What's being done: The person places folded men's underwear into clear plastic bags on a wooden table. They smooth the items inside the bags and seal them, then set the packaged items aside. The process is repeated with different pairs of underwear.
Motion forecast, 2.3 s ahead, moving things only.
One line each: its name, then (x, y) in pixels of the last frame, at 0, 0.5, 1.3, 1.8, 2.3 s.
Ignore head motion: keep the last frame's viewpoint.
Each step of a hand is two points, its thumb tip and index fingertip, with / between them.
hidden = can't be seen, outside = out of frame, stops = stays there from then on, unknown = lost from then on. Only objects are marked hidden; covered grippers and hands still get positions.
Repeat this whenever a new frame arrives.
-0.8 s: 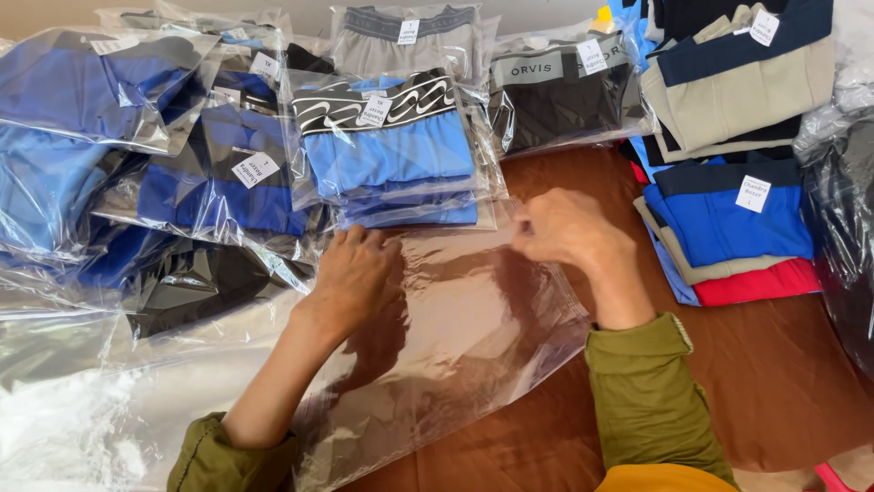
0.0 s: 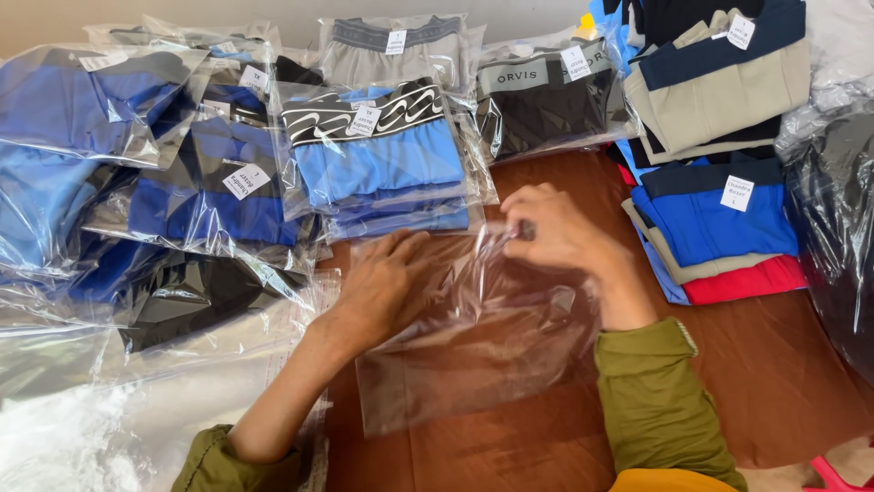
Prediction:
clear plastic bag: (471, 325) (519, 181) (459, 219) (460, 221) (460, 231)
left hand: (428, 297)/(434, 264) (423, 236)/(391, 202) (415, 273)/(408, 268) (412, 298)/(415, 284) (412, 281)/(410, 285)
right hand: (506, 256)/(518, 239) (561, 170)/(568, 175) (536, 222)/(534, 185) (536, 236)/(526, 189) (535, 233)/(528, 186)

